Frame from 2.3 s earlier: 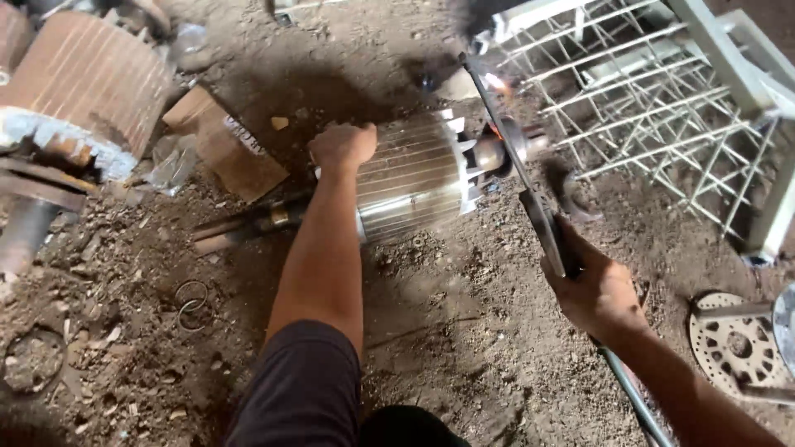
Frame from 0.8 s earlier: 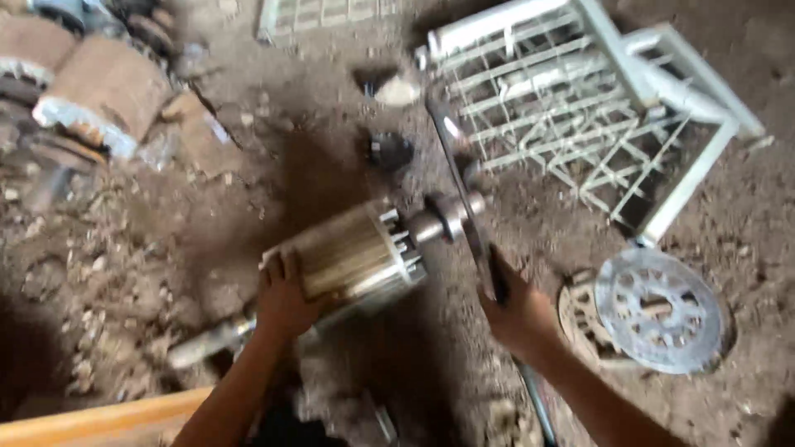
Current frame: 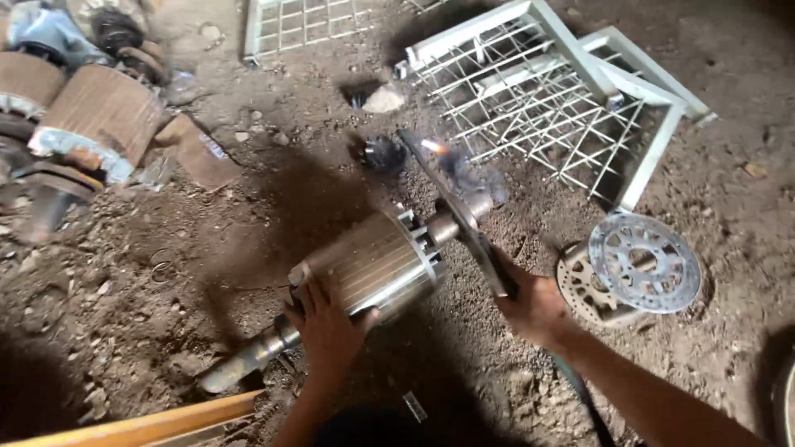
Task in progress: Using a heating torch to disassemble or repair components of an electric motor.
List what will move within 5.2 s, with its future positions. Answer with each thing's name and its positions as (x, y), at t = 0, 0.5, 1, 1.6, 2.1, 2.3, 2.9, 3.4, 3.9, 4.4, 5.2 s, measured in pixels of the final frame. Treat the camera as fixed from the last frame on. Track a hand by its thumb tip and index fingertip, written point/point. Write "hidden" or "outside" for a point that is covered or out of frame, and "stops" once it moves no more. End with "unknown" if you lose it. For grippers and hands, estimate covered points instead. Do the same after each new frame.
steel motor rotor with shaft: (365, 271) (350, 282) (359, 284) (378, 271) (369, 286) stops
gas cutting torch with hose: (468, 231) (492, 235) (514, 253) (510, 263) (459, 251) (432, 232) (454, 246) (494, 278) (506, 308) (522, 308) (515, 306)
left hand: (376, 309)/(327, 270) (356, 312)/(324, 273) (368, 308)/(315, 264) (378, 293)/(324, 256) (433, 269)/(428, 253) (435, 256)/(421, 255) (433, 258)/(445, 272) (506, 280)/(502, 292) (533, 309)/(533, 326) (544, 315)/(544, 330) (541, 312)/(532, 327)
right hand: (494, 289)/(493, 244) (527, 296)/(525, 249) (545, 323)/(543, 269) (550, 324)/(537, 272) (492, 308)/(484, 266) (464, 294)/(462, 277) (497, 297)/(489, 251) (536, 330)/(524, 289) (553, 380)/(545, 321) (579, 361)/(552, 341) (548, 370)/(546, 330)

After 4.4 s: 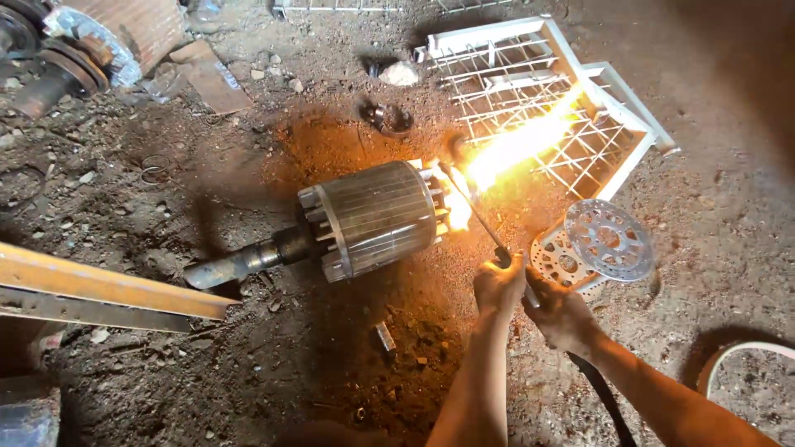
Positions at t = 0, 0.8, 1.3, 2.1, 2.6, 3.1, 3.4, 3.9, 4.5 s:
right hand: (539, 299)/(520, 281) (517, 298)/(518, 270) (518, 300)/(517, 277) (525, 305)/(522, 277) (521, 299)/(523, 274) (523, 296)/(526, 274) (528, 294)/(526, 266) stops

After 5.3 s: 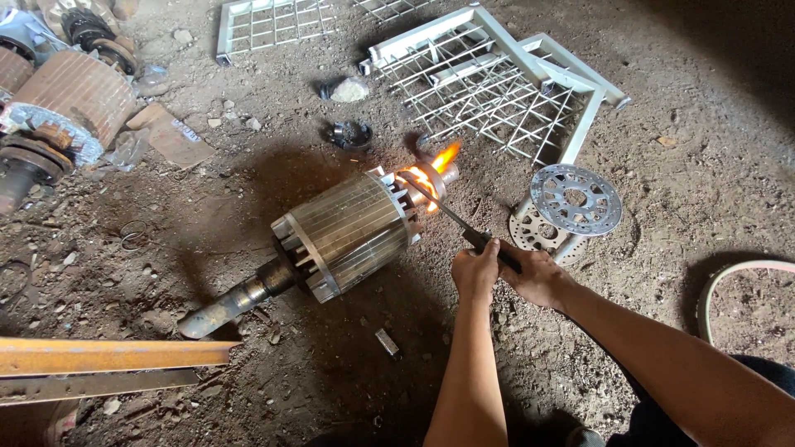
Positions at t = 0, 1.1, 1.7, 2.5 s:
right hand: (503, 265)/(497, 243) (502, 266)/(497, 246) (503, 268)/(496, 245) (501, 264)/(499, 260)

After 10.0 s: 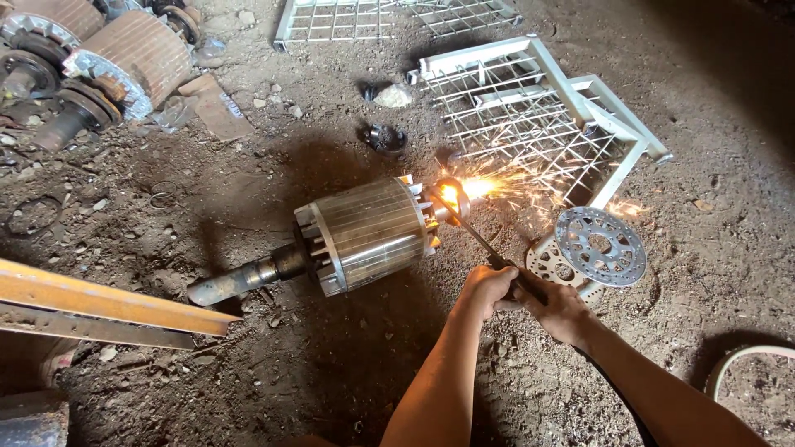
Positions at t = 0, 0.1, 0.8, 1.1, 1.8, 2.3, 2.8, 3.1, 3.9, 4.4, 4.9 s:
right hand: (518, 293)/(518, 273) (518, 291)/(517, 273) (515, 287)/(511, 271) (515, 289)/(514, 271) (516, 288)/(513, 281) (516, 288)/(515, 272) (517, 286)/(513, 277) (517, 285)/(516, 273) (527, 277)/(516, 276) stops

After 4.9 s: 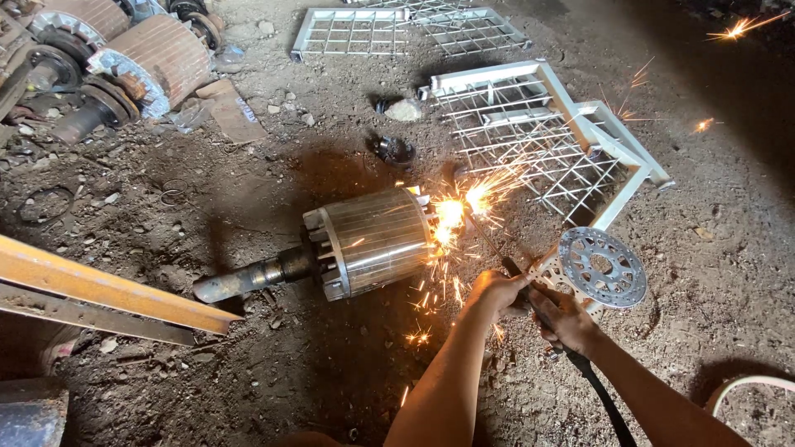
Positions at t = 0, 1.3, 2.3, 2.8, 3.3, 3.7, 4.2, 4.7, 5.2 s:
right hand: (536, 292)/(525, 294) (525, 304)/(521, 287) stops

